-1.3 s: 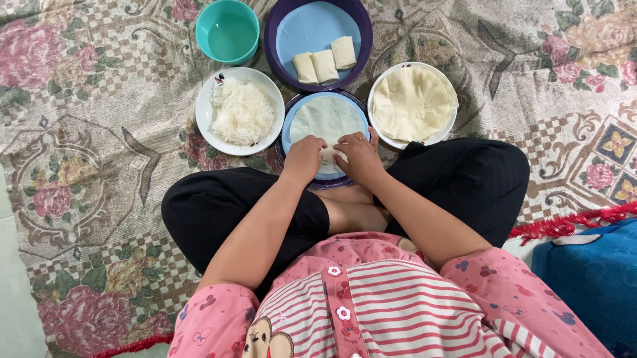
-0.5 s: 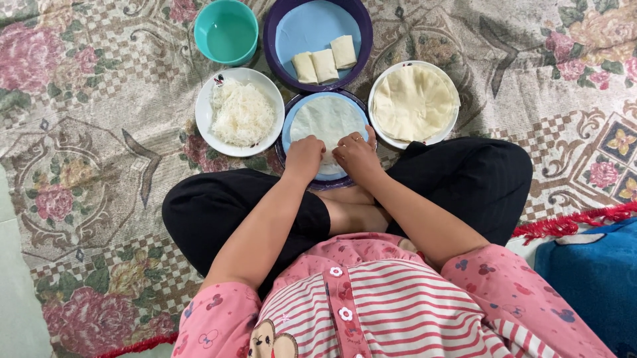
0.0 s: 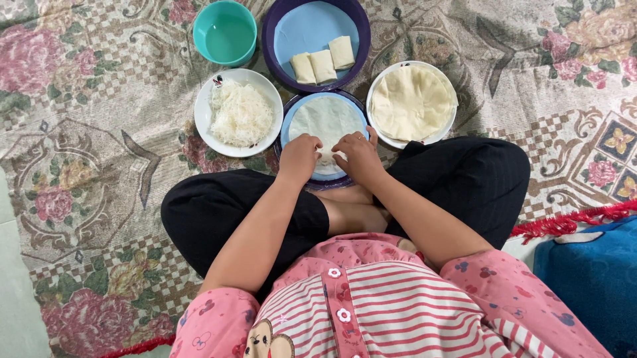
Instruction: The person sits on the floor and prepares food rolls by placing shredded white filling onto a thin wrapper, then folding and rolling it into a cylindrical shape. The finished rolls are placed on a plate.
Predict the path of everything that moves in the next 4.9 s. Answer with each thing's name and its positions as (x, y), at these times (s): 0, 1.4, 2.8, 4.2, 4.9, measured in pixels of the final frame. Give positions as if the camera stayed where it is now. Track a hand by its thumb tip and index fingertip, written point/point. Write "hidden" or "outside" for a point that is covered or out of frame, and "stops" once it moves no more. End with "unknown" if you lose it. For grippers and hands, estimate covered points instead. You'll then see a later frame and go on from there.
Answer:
left hand: (318, 155)/(320, 148) (315, 165)/(318, 153) (307, 151)/(305, 147) (319, 158)/(316, 165) (325, 155)/(321, 156)
right hand: (335, 155)/(335, 152) (338, 166)/(333, 151) (352, 148)/(348, 142) (333, 157)/(335, 159) (332, 150)/(333, 149)

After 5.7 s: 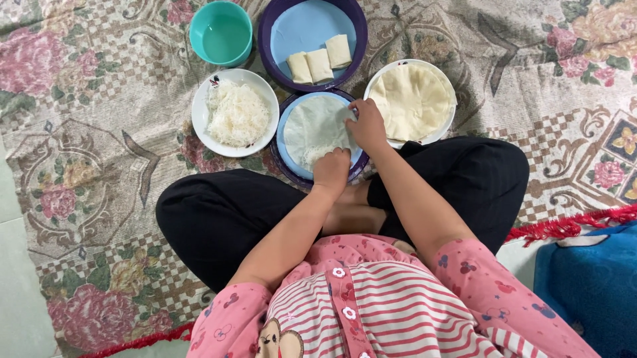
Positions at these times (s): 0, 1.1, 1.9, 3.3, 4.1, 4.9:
thin spring roll wrapper with filling: (320, 130) (305, 126) (303, 127) (307, 123) stops
left hand: (348, 164)/(343, 160) (340, 144)/(332, 149) (321, 145)/(316, 150) (325, 146)/(319, 127) (325, 150)/(312, 127) (322, 149)/(313, 128)
right hand: (345, 121)/(350, 110) (327, 110)/(326, 92) (313, 115)/(309, 99) (329, 110)/(323, 97) (313, 128)/(317, 103) (320, 133)/(319, 109)

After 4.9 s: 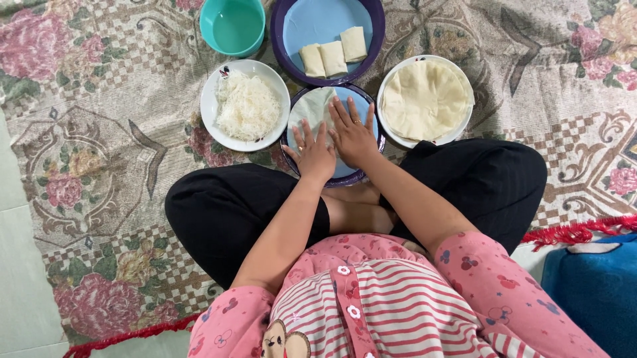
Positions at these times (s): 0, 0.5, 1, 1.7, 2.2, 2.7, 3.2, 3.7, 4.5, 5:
thin spring roll wrapper with filling: (316, 118) (316, 116) (319, 120) (327, 121) stops
left hand: (330, 146)/(321, 124) (331, 134)/(319, 119) (306, 131)/(295, 117) (310, 130)/(301, 117) (319, 134)/(313, 123) (316, 136)/(320, 123) (325, 139)/(320, 124) (322, 136)/(314, 119) stops
right hand: (329, 130)/(329, 104) (329, 127)/(330, 99) (336, 124)/(337, 103) (347, 122)/(348, 102) (345, 118)/(347, 101) (336, 118)/(335, 109) (327, 116)/(330, 116) (326, 117)/(330, 119) (325, 117)/(319, 106) (320, 119)/(313, 111)

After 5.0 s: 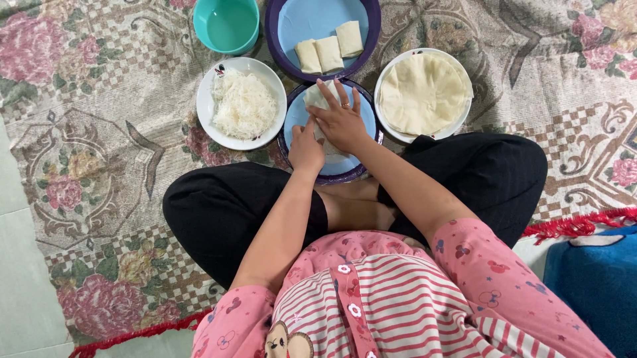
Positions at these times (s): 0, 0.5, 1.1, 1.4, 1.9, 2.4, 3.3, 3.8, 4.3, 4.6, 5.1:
thin spring roll wrapper with filling: (324, 122) (325, 124) (326, 126) (326, 126) (327, 126) (335, 149) (333, 133) stops
left hand: (319, 136)/(310, 116) (319, 137)/(311, 117) (319, 136)/(311, 115) (318, 135)/(308, 113) (322, 134)/(307, 111) (325, 145)/(323, 130) (328, 138)/(309, 118) (330, 140)/(317, 124) (315, 145)/(293, 111) (317, 152)/(295, 116) (314, 144)/(294, 114)
right hand: (316, 118)/(309, 109) (315, 114)/(305, 101) (312, 109)/(303, 98) (313, 110)/(304, 97) (308, 88)/(301, 77) (236, 52)/(248, 46) (333, 120)/(313, 105) (320, 117)/(312, 96) (325, 134)/(315, 115) (316, 123)/(310, 101) (315, 132)/(307, 107)

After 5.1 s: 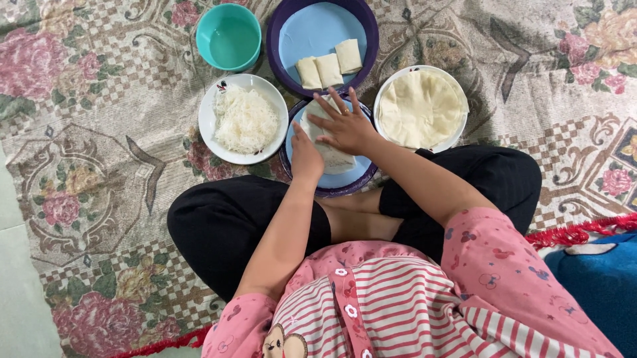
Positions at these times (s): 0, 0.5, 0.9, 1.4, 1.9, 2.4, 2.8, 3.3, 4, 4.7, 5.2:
thin spring roll wrapper with filling: (327, 138) (329, 133) (327, 132) (328, 133) (328, 131) (330, 128) (327, 126) stops
left hand: (312, 151)/(293, 123) (318, 147)/(317, 133) (315, 152)/(317, 139) (315, 155)/(315, 126) (324, 150)/(318, 124) (320, 136)/(322, 111) (315, 136)/(305, 125) (316, 154)/(311, 151) (311, 144)/(318, 141) (314, 144)/(320, 141) (311, 161)/(321, 142)
right hand: (313, 140)/(306, 115) (317, 125)/(307, 102) (317, 137)/(307, 111) (317, 126)/(311, 99) (324, 128)/(325, 98) (326, 129)/(324, 100) (336, 131)/(332, 109) (350, 153)/(345, 143) (351, 147)/(345, 145) (345, 150)/(338, 141) (344, 148)/(340, 144)

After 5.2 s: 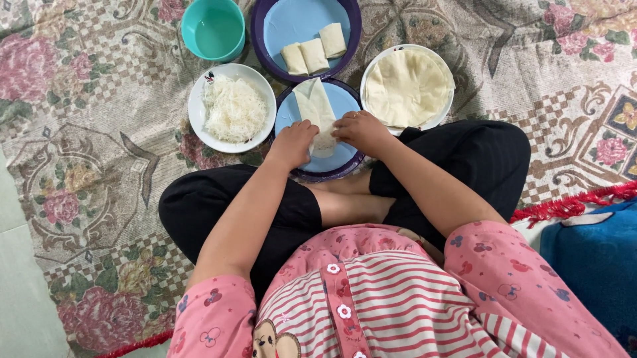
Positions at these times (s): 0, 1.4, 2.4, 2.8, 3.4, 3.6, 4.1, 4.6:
left hand: (306, 154)/(315, 134) (316, 134)/(305, 128) (305, 125)/(303, 125) (315, 127)/(303, 121) (312, 123)/(305, 119) (317, 122)/(307, 120) (308, 119)/(303, 116) (309, 121)/(307, 116)
right hand: (338, 139)/(334, 135) (331, 117)/(334, 124) (333, 115)/(336, 112) (331, 114)/(334, 111) (327, 120)/(334, 111) (328, 119)/(334, 110) (328, 120)/(333, 115) (328, 117)/(331, 115)

